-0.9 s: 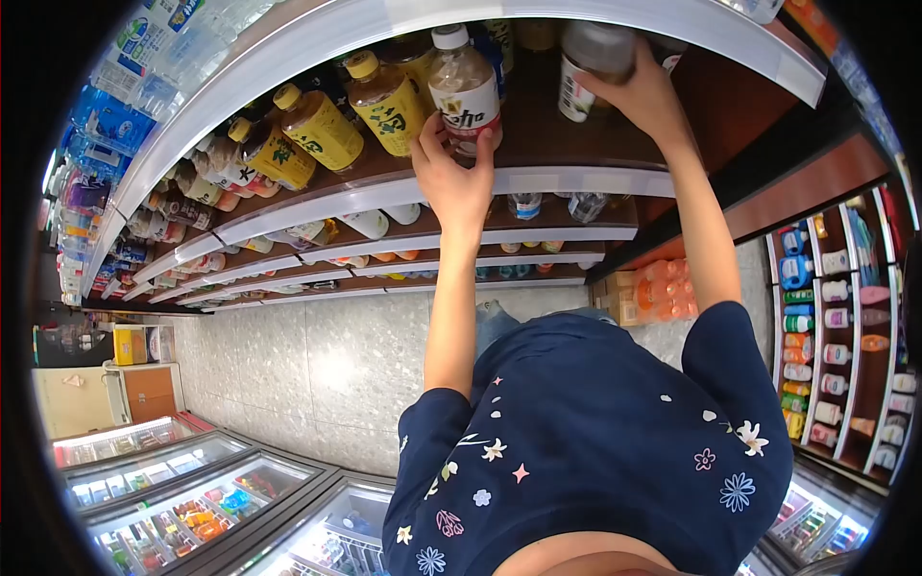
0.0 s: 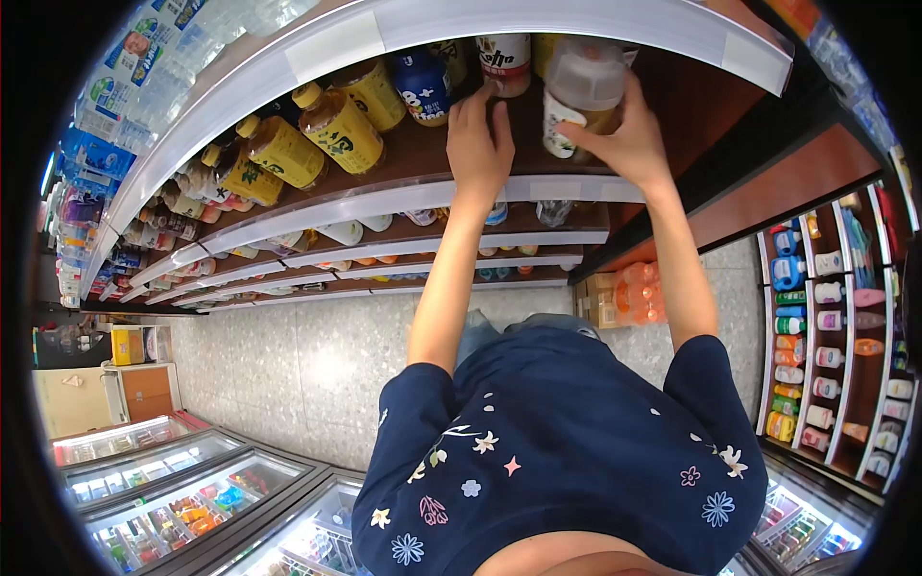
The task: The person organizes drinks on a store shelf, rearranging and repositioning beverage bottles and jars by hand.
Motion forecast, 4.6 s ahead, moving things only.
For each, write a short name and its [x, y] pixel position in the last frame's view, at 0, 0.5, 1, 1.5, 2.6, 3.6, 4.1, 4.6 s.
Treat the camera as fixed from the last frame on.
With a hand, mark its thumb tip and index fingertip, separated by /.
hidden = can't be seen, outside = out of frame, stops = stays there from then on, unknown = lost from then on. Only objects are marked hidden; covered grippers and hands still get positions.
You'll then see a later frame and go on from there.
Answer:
translucent jug of brown tea: [583, 98] [398, 106] [389, 108] [389, 108] [389, 108] [394, 114] [501, 99] [542, 99]
translucent jug of dark tea: [588, 58] [588, 58] [617, 62] [668, 94] [594, 62] hidden hidden hidden
yellow-label tea bottle with yellow cap: [543, 55] [543, 55] [543, 55] hidden [552, 107] [596, 68] [588, 74] [588, 74]
left hand: [507, 113]/[494, 88] [433, 152]/[378, 132] [567, 81]/[563, 54] [611, 37]/[601, 15] [566, 131]/[511, 68] [433, 150]/[379, 141] [516, 140]/[467, 109] [400, 129]/[342, 141]
right hand: [563, 128]/[606, 63] [429, 126]/[447, 74] [593, 70]/[640, 49] [623, 103]/[674, 85] [586, 71]/[602, 53] [594, 86]/[624, 60] [592, 111]/[609, 91] [599, 110]/[607, 98]

